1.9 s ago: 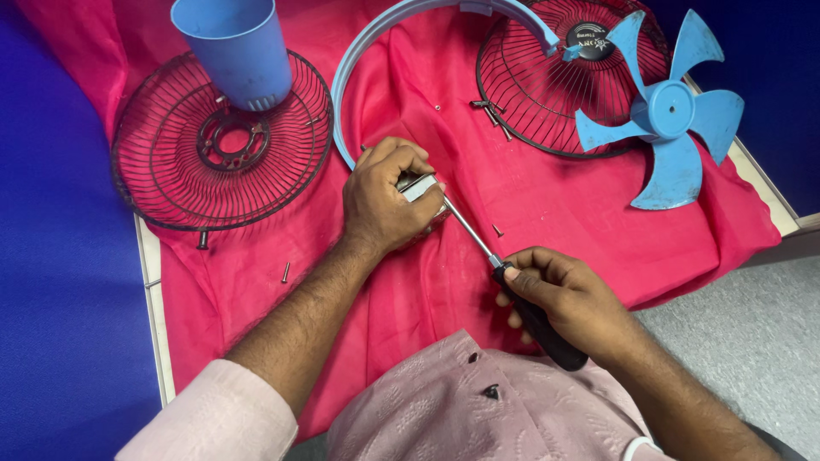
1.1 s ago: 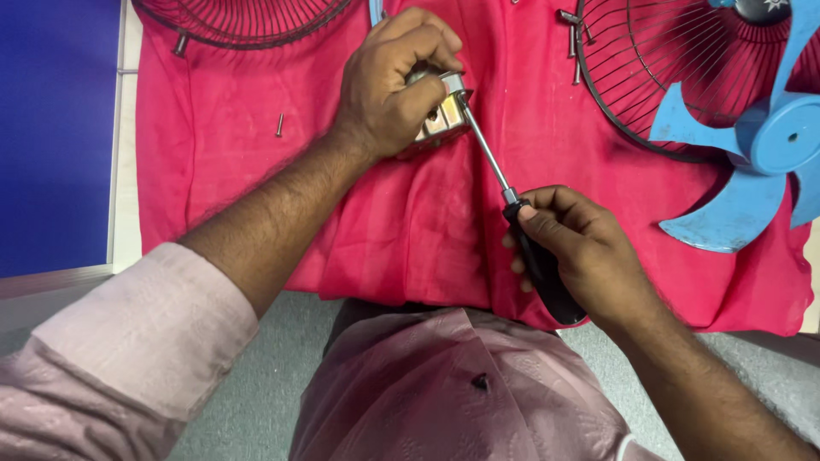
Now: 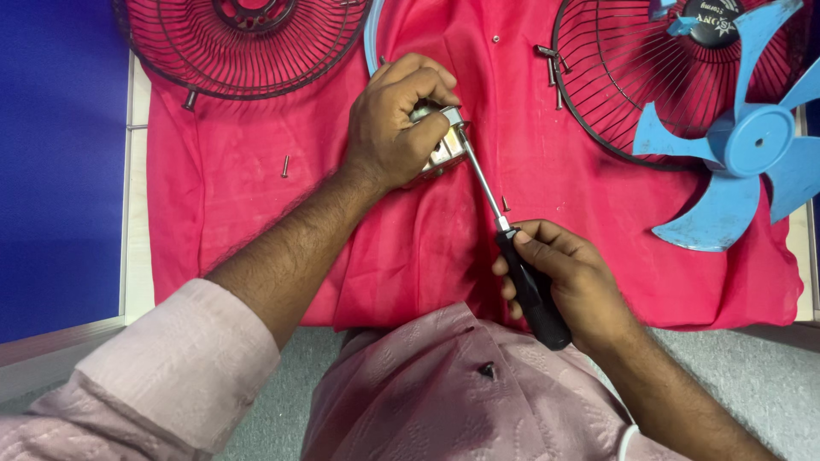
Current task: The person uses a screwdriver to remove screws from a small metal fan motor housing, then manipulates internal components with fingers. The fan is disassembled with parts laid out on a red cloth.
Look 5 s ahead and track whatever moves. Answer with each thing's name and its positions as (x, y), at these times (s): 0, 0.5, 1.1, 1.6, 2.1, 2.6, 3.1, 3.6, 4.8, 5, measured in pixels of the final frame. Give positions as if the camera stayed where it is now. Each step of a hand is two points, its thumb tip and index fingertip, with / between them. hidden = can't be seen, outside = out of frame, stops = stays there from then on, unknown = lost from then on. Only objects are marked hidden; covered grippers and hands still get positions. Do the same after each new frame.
black-handled screwdriver: (510, 239) (510, 239) (510, 236) (509, 236) (516, 230) (517, 228) (518, 227) (519, 228) (530, 224) (530, 222)
right hand: (526, 237)/(512, 244) (522, 234)/(510, 241) (527, 231)/(511, 242) (525, 229)/(507, 240) (515, 240)/(521, 229) (516, 240)/(522, 226) (516, 239)/(522, 225) (518, 239)/(522, 227) (529, 237)/(536, 217) (529, 237)/(539, 217)

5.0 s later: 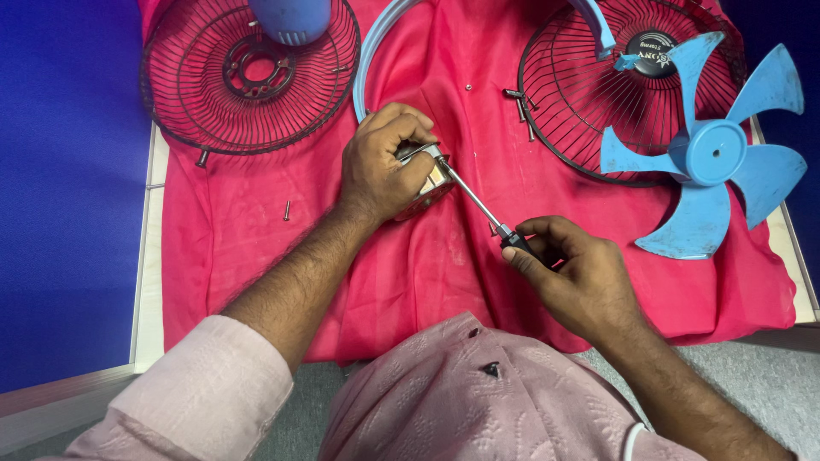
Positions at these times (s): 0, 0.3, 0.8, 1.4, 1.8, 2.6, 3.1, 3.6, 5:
metal fan motor: (424, 173) (424, 175) (423, 165) (422, 163) (425, 165) (427, 163) (427, 162) (429, 161) (440, 162)
black-handled screwdriver: (512, 241) (507, 248) (506, 242) (507, 250) (505, 252) (503, 251) (502, 259) (511, 255) (510, 243)
left hand: (425, 153)/(423, 145) (423, 152)/(422, 143) (436, 160)/(425, 143) (437, 163)/(424, 143) (441, 164)/(428, 143) (456, 171)/(428, 146) (455, 170)/(429, 145) (457, 168)/(431, 144) (463, 166)/(445, 144)
right hand: (512, 254)/(521, 235) (525, 237)/(508, 249) (502, 242)/(502, 240) (515, 220)/(480, 237) (483, 243)/(488, 238) (495, 239)/(482, 232) (505, 227)/(474, 229) (513, 220)/(478, 223) (493, 220)/(484, 241)

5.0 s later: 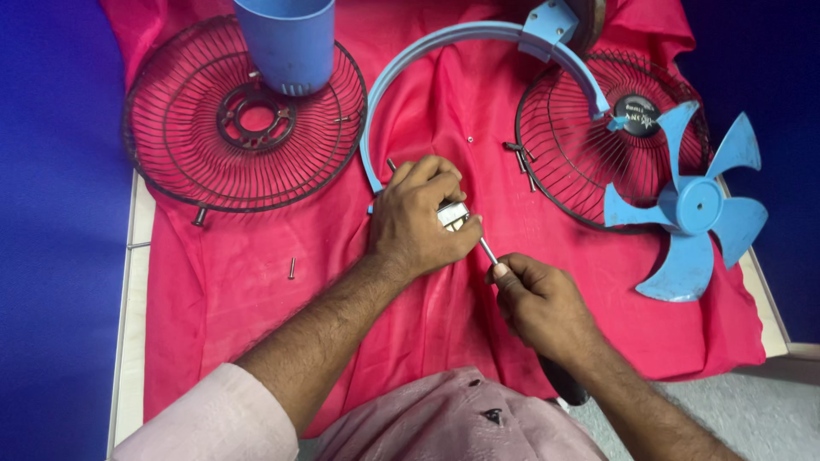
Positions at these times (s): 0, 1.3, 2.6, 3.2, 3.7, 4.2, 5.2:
black-handled screwdriver: (515, 292) (516, 295) (556, 277) (554, 263) (556, 262) stops
left hand: (472, 220)/(455, 200) (468, 218)/(448, 205) (473, 211)/(459, 196) (474, 210)/(463, 195) (480, 224)/(465, 194) (479, 225)/(462, 199) (485, 220)/(468, 211)
right hand: (499, 269)/(490, 289) (493, 268)/(483, 284) (529, 251)/(528, 270) (533, 243)/(536, 251) (533, 241)/(536, 249) (532, 240)/(535, 250) (537, 236)/(543, 247)

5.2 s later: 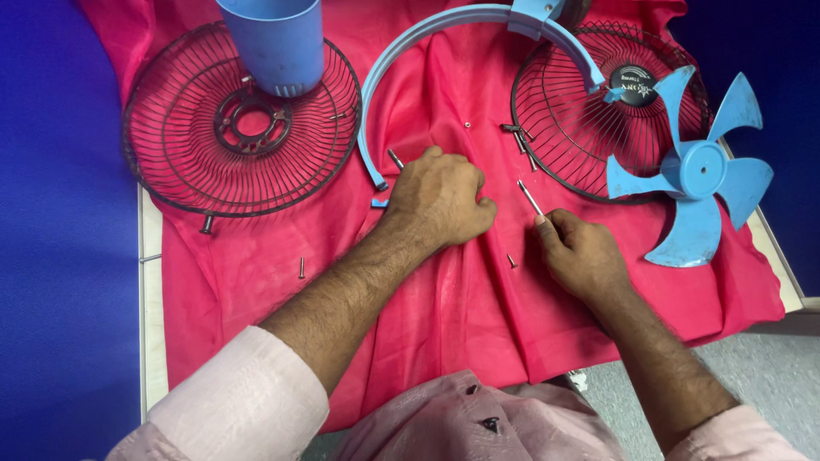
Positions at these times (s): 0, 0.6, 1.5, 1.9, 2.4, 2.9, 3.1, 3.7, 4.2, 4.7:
left hand: (484, 206)/(467, 199) (486, 204)/(473, 188) (491, 209)/(463, 186) (493, 202)/(461, 180) (492, 199)/(457, 179) (496, 198)/(462, 182) (496, 197)/(464, 184) (499, 204)/(461, 186) (486, 179)/(467, 166) (480, 177)/(463, 173)

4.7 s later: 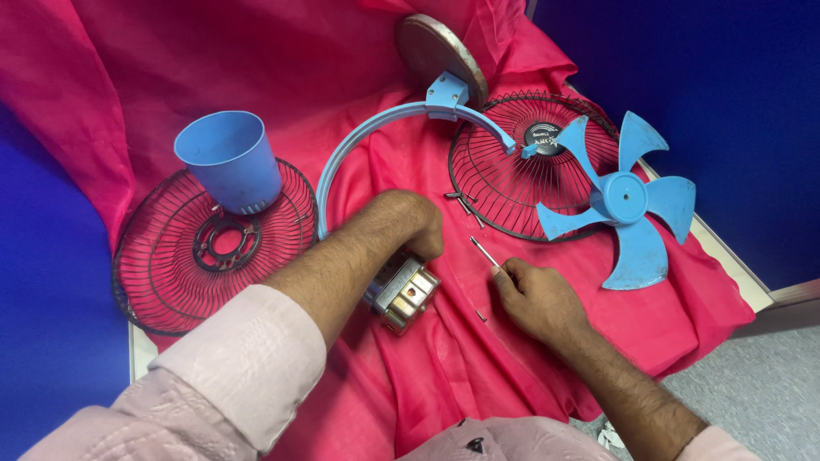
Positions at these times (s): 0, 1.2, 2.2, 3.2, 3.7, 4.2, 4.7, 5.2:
metal fan motor: (401, 291) (398, 295) (410, 313) (415, 316) (419, 317) (418, 319) stops
black-handled screwdriver: (518, 287) (521, 288) (523, 294) (524, 299) (523, 298) (523, 295) (524, 299) (529, 307)
left hand: (431, 249)/(418, 248) (429, 249)/(407, 250) (453, 300)/(409, 280) (449, 303)/(407, 280) (455, 311)/(406, 281) (446, 314)/(410, 293) stops
right hand: (495, 272)/(505, 281) (499, 276)/(509, 284) (499, 281)/(509, 289) (499, 286)/(512, 294) (500, 287)/(515, 295) (500, 285)/(514, 292) (499, 288)/(513, 295) (505, 289)/(524, 317)

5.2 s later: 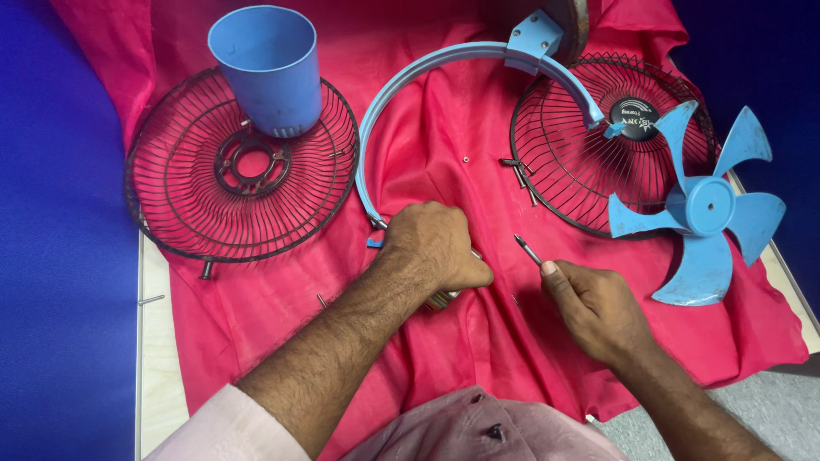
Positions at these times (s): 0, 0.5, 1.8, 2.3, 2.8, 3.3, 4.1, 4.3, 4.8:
metal fan motor: (446, 280) (446, 282) (466, 168) (457, 178) (416, 200) (422, 215) (426, 220) (425, 222) (417, 217)
black-handled screwdriver: (565, 289) (561, 300) (542, 244) (537, 238) (524, 241) (511, 277) stops
small metal screw: (533, 197) (533, 197) (533, 197) (533, 197) (533, 197) (523, 187) (508, 173) (512, 182) (433, 190)
left hand: (472, 274)/(446, 245) (477, 275)/(448, 246) (478, 185)/(430, 122) (472, 214)/(452, 136) (437, 220)/(400, 173) (441, 236)/(407, 192) (442, 245)/(414, 198) (444, 240)/(411, 196) (450, 232)/(406, 190)
right hand: (547, 267)/(556, 298) (523, 287)/(557, 306) (521, 156)/(493, 199) (482, 203)/(476, 176) (491, 234)/(510, 225) (503, 218)/(516, 212) (509, 192)/(517, 186) (519, 196)/(524, 182) (454, 209)/(448, 189)

